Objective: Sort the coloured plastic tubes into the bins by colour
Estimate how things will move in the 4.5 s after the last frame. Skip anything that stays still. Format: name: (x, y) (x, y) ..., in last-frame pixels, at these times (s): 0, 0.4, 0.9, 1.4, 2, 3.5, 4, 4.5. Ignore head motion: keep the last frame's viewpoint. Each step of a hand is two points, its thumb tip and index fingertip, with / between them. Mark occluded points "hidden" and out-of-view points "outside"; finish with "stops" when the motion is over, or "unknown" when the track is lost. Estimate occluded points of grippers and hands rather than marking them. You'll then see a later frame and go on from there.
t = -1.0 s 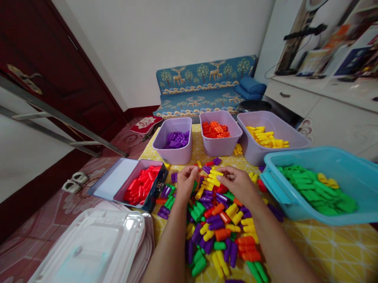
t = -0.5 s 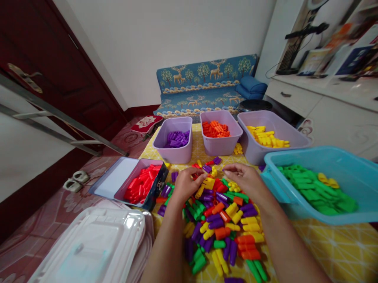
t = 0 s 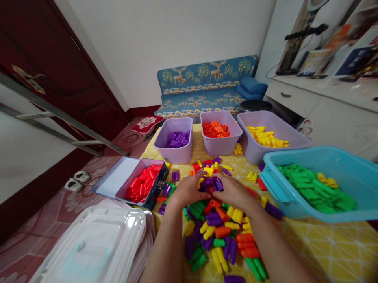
bunch of purple tubes: (211, 185) (210, 180) stops
left hand: (208, 197)/(207, 173) (202, 174)/(205, 179) (210, 183)/(209, 175) (203, 173)/(204, 171) (211, 172)/(215, 172) (207, 179)/(208, 178) (204, 176)/(202, 187) (180, 179)/(183, 171)
right hand: (214, 193)/(210, 176) (207, 185)/(206, 177) (210, 183)/(209, 169) (209, 182)/(208, 172) (212, 177)/(214, 177) (208, 180)/(208, 171) (208, 179)/(207, 175) (209, 181)/(208, 181)

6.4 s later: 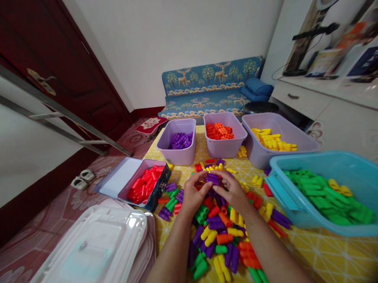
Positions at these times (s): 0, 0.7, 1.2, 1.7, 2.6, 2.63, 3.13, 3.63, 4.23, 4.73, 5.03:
bunch of purple tubes: (213, 180) (212, 180) (212, 182) (212, 185) (213, 180) (212, 180) (183, 139) hidden hidden hidden hidden
left hand: (212, 183)/(209, 173) (212, 183)/(208, 173) (205, 177)/(207, 180) (174, 193)/(183, 187) (211, 184)/(209, 172) (212, 185)/(209, 173) (186, 142)/(174, 129) (208, 180)/(218, 171) (212, 182)/(214, 180) (214, 182)/(213, 184) (210, 178)/(211, 185)
right hand: (214, 186)/(211, 173) (210, 187)/(209, 173) (215, 180)/(210, 182) (216, 179)/(214, 181) (220, 175)/(217, 173) (219, 176)/(217, 173) (222, 175)/(220, 172) (217, 180)/(217, 186) (215, 181)/(214, 172) (216, 180)/(216, 175) (222, 176)/(223, 170)

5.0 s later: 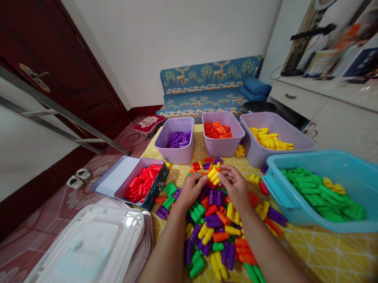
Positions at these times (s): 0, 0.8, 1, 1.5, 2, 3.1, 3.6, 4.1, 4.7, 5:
bunch of yellow tubes: (214, 176) (209, 187) (209, 187) (209, 188) (219, 173) hidden hidden hidden hidden hidden
red tube piece: hidden hidden hidden hidden hidden (208, 181) (208, 176) (203, 174) (168, 159) (142, 166)
left hand: (208, 177)/(209, 184) (207, 179)/(211, 181) (207, 179)/(211, 181) (207, 179)/(211, 182) (208, 179)/(210, 182) (212, 187)/(212, 178) (209, 180)/(207, 175) (204, 176)/(205, 170) (169, 161)/(168, 161) (144, 168)/(146, 165)
right hand: (219, 174)/(220, 169) (211, 182)/(211, 181) (211, 182)/(211, 181) (211, 183)/(211, 182) (228, 169)/(227, 166) (217, 185)/(211, 177) (215, 179)/(213, 169) (213, 178)/(212, 169) (215, 178)/(214, 170) (217, 176)/(217, 168)

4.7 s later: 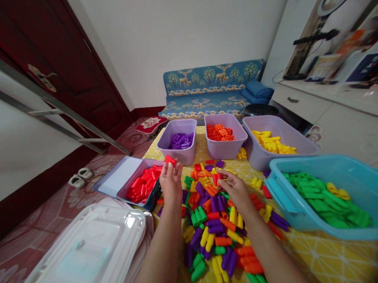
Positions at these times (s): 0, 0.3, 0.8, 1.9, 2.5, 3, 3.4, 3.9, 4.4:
red tube piece: (171, 160) (145, 167) hidden hidden hidden hidden hidden hidden hidden
red tube piece: (216, 180) (218, 178) (217, 175) (157, 163) hidden hidden hidden hidden hidden
orange tube piece: hidden hidden hidden hidden (215, 189) (214, 184) (228, 188) (242, 126) hidden
left hand: (172, 163)/(171, 162) (147, 168)/(149, 166) (208, 173)/(205, 167) (158, 164)/(157, 164) (185, 165)/(186, 162) (207, 189)/(211, 179) (201, 182)/(204, 171) (200, 184)/(205, 174) (205, 182)/(206, 182)
right hand: (218, 180)/(217, 172) (220, 178)/(220, 171) (220, 177)/(222, 172) (221, 176)/(219, 176) (218, 182)/(217, 179) (219, 181)/(215, 178) (225, 192)/(220, 189) (240, 167)/(242, 157) (215, 184)/(212, 179)

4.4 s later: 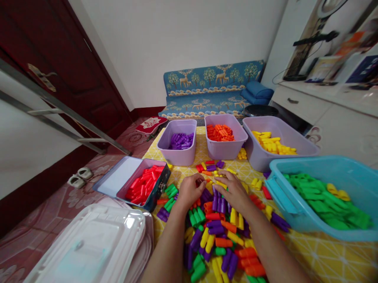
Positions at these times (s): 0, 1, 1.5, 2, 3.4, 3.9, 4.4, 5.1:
yellow tube piece: (220, 184) (271, 138) hidden hidden hidden hidden hidden hidden
left hand: (205, 183)/(205, 182) (206, 187)/(210, 181) (204, 187)/(208, 177) (204, 183)/(210, 177) (211, 141)/(212, 143) (214, 143)/(214, 146) stops
right hand: (215, 185)/(212, 179) (255, 164)/(263, 150) (220, 188)/(219, 178) (231, 178)/(231, 173) (239, 160)/(238, 159) (240, 155)/(240, 147) (233, 160)/(236, 157) (238, 157)/(240, 147)

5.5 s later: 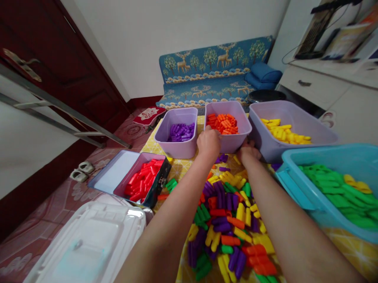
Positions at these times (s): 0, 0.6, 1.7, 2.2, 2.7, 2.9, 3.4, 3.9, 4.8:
purple tube piece: hidden hidden hidden hidden hidden (214, 179) (209, 173) (184, 144) hidden
left hand: (219, 136)/(218, 138) (220, 175)/(219, 164) (209, 185)/(217, 175) (209, 185)/(215, 175) (211, 184)/(215, 175) (211, 183)/(216, 175) (209, 177)/(213, 170) (188, 152)/(186, 147) (201, 168)/(205, 161)
right hand: (239, 151)/(243, 143) (224, 172)/(222, 169) unknown

